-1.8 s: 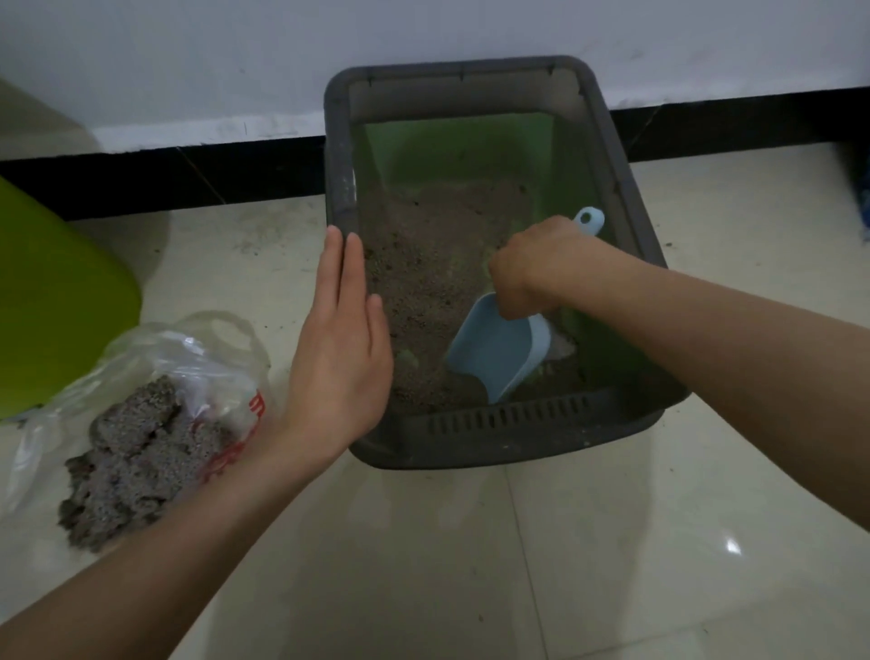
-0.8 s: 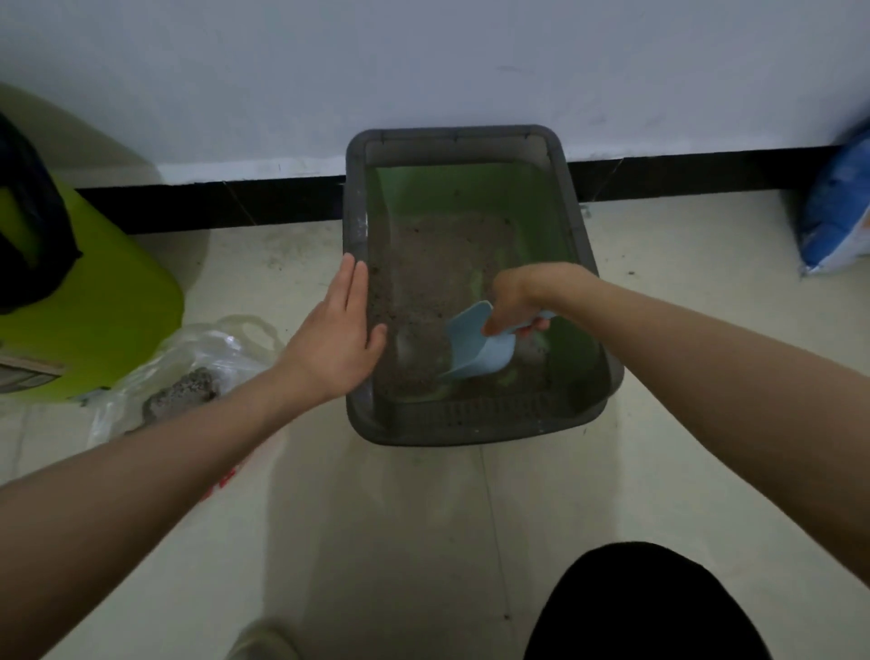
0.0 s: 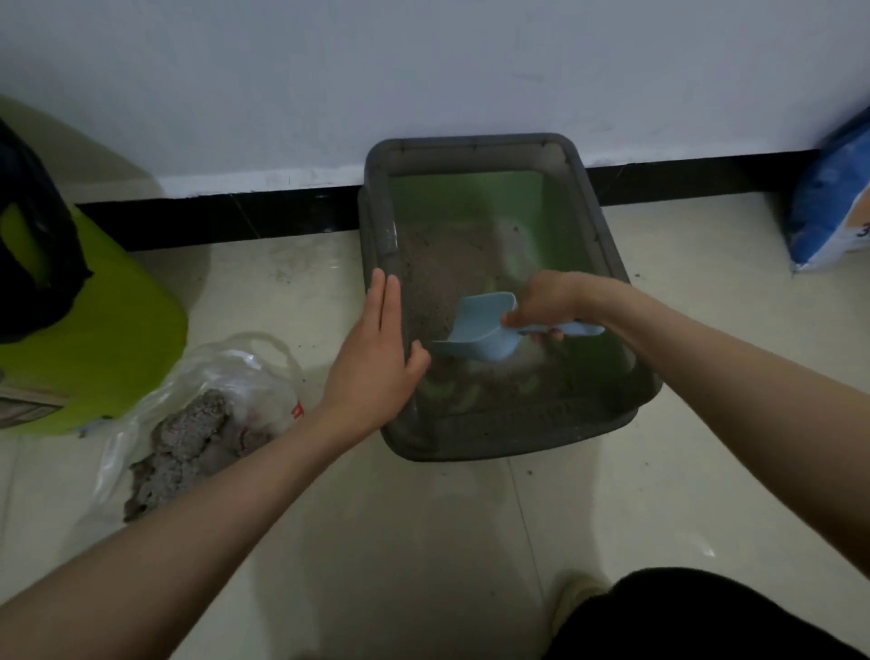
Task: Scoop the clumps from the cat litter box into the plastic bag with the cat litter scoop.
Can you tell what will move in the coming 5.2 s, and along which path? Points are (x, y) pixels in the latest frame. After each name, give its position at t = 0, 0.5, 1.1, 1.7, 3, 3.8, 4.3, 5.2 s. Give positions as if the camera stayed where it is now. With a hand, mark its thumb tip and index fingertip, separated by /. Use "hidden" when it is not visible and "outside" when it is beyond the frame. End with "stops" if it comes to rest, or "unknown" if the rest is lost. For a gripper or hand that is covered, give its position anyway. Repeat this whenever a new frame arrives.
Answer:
light blue litter scoop: (487, 329) (462, 331) (451, 331) (447, 327) (451, 310) (443, 269) (454, 261) (430, 256)
right hand: (507, 320)/(529, 336) (481, 342)/(499, 350) (475, 342)/(492, 356) (472, 340)/(474, 344) (477, 319)/(477, 330) (477, 282)/(471, 290) (486, 280)/(480, 288) (456, 263)/(466, 266)

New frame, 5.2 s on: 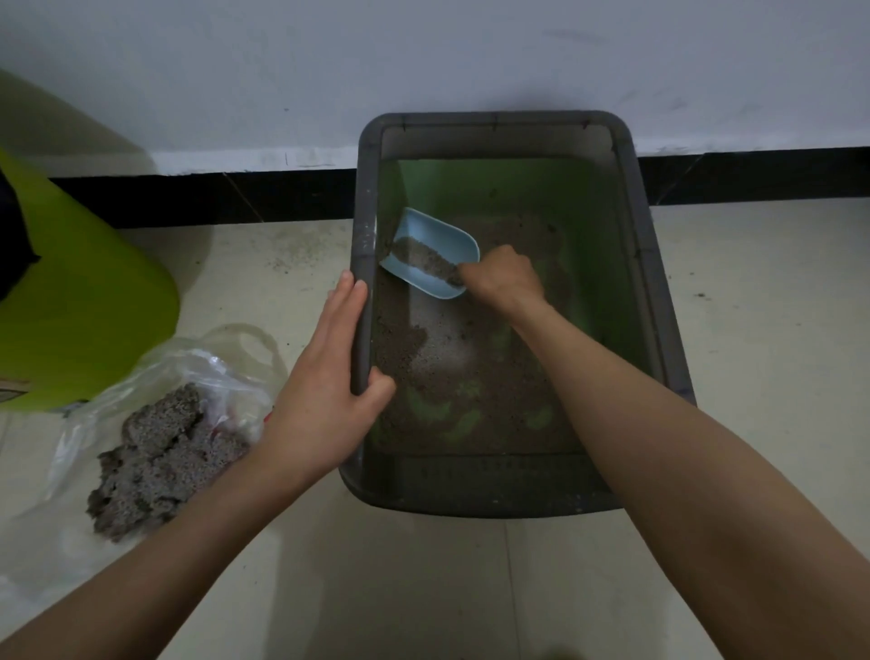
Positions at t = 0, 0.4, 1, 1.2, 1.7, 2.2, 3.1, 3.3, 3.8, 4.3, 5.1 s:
light blue litter scoop: (436, 256) (437, 243) (442, 253) (446, 266) (433, 251) (441, 244) (340, 243) (178, 381) (76, 516) (84, 399) (495, 315)
left hand: (385, 364)/(362, 269) (385, 365)/(362, 268) (383, 365)/(360, 270) (384, 365)/(361, 270) (385, 365)/(362, 268) (387, 364)/(361, 268) (299, 389)/(295, 314) (131, 467)/(125, 412) outside/(19, 518) (6, 509)/(11, 474) (383, 308)/(350, 248)
right hand: (464, 268)/(480, 271) (461, 263)/(464, 280) (465, 285)/(460, 299) (469, 291)/(464, 307) (448, 275)/(448, 288) (458, 284)/(448, 292) (409, 296)/(401, 323) (259, 413)/(261, 447) (112, 499)/(132, 492) (148, 393)/(192, 416) (536, 329)/(543, 334)

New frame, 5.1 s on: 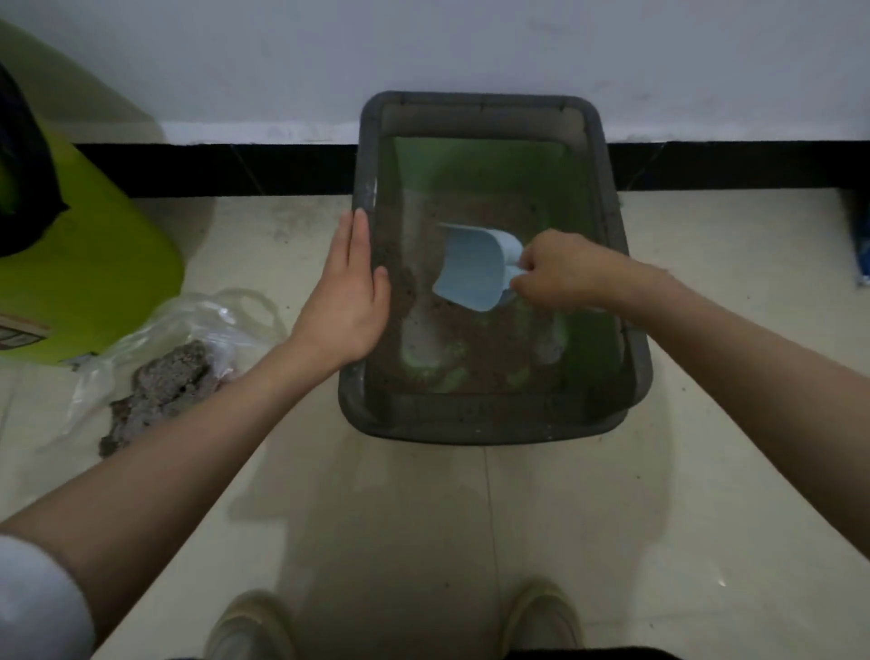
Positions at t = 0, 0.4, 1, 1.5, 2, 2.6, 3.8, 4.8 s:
light blue litter scoop: (480, 268) (451, 205) (433, 265) (467, 346) (486, 346) (518, 273) (435, 279) (465, 311)
right hand: (515, 279)/(521, 285) (488, 233)/(483, 219) (464, 243)/(483, 237) (482, 290)/(473, 283) (500, 316)/(534, 286) (502, 202)/(511, 197) (471, 246)/(498, 231) (488, 322)/(521, 335)

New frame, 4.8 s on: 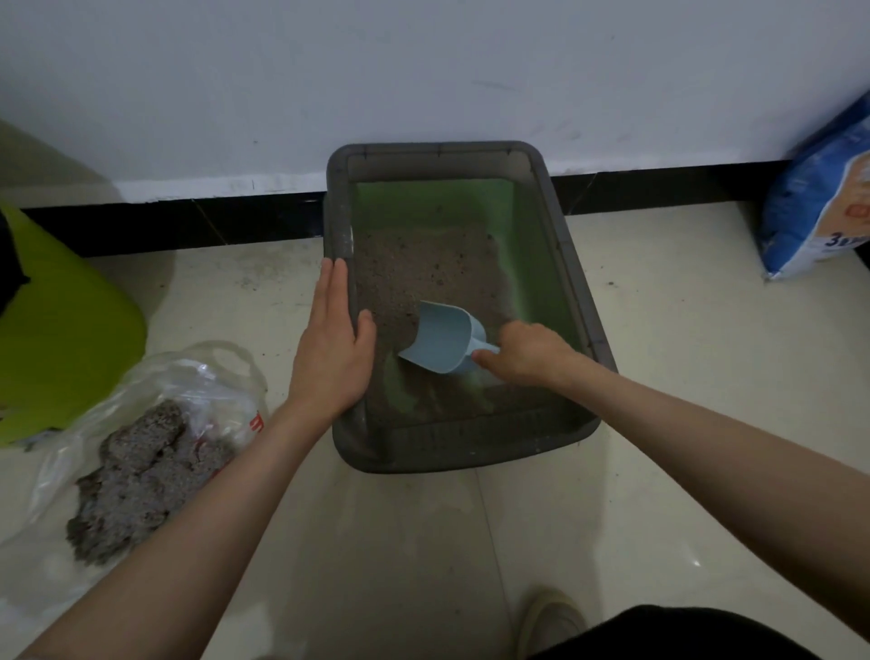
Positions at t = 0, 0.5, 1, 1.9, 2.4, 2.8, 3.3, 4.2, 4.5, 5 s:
light blue litter scoop: (446, 340) (455, 345) (448, 330) (460, 306) (466, 320) (457, 301) (478, 309) (462, 260) (464, 269) (455, 298)
right hand: (469, 348)/(500, 357) (470, 346)/(479, 364) (463, 340)/(469, 358) (473, 339)/(465, 351) (474, 346)/(462, 357) (465, 327)/(457, 338) (474, 338)/(460, 343) (462, 287)/(450, 300) (464, 301)/(451, 308) (460, 325)/(450, 337)

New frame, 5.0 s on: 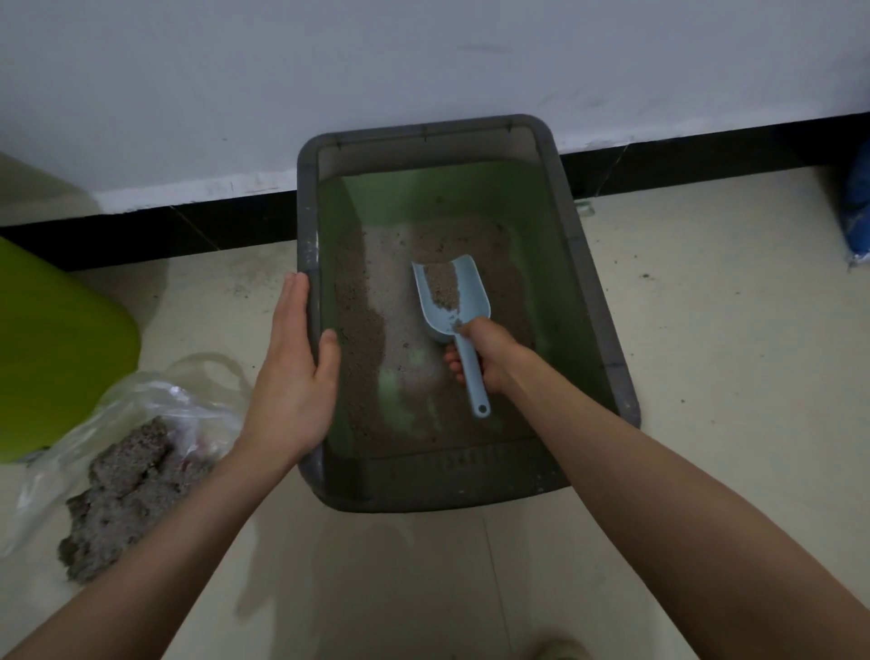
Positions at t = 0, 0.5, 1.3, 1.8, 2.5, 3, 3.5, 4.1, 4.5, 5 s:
light blue litter scoop: (454, 302) (448, 267) (439, 274) (421, 273) (410, 255) (411, 260) (378, 228) (77, 538) outside (99, 349)
left hand: (333, 323)/(301, 264) (334, 324)/(298, 263) (332, 326)/(297, 267) (333, 324)/(298, 265) (337, 324)/(297, 262) (337, 319)/(295, 261) (304, 334)/(294, 287) (17, 581)/outside outside (43, 494)/(62, 472)
right hand: (461, 333)/(449, 347) (455, 291)/(442, 305) (452, 309)/(442, 324) (431, 294)/(426, 308) (420, 295)/(408, 312) (432, 295)/(426, 324) (411, 264)/(399, 314) (121, 527)/(142, 563) (25, 560)/(5, 587) (154, 364)/(192, 394)

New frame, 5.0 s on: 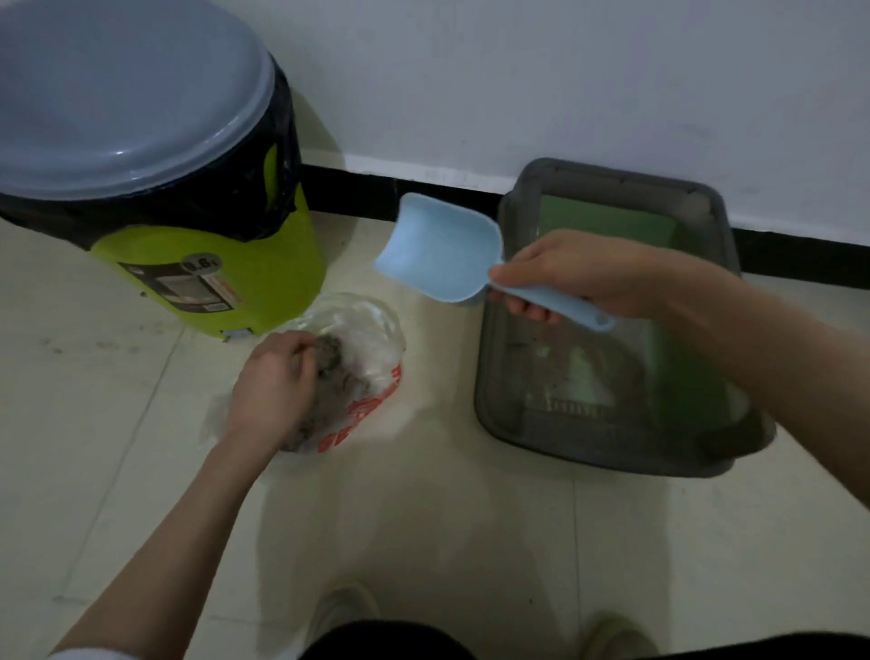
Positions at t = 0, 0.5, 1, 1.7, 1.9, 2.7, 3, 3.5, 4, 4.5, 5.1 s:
light blue litter scoop: (451, 253) (670, 290) (583, 248) (596, 250) (565, 250) (581, 246) (559, 290) (603, 287) (634, 299) (638, 302) (643, 308)
left hand: (305, 351)/(313, 341) (542, 298)/(527, 250) (539, 287)/(530, 240) stops
right hand: (483, 272)/(492, 301) (695, 306)/(709, 339) (609, 281)/(602, 269) (642, 269)/(634, 271) (601, 253)/(589, 251) (621, 254)/(614, 251) (600, 300)/(589, 295) (647, 293)/(641, 293) (678, 302)/(686, 316) (653, 292)/(677, 294) (666, 292)/(689, 306)

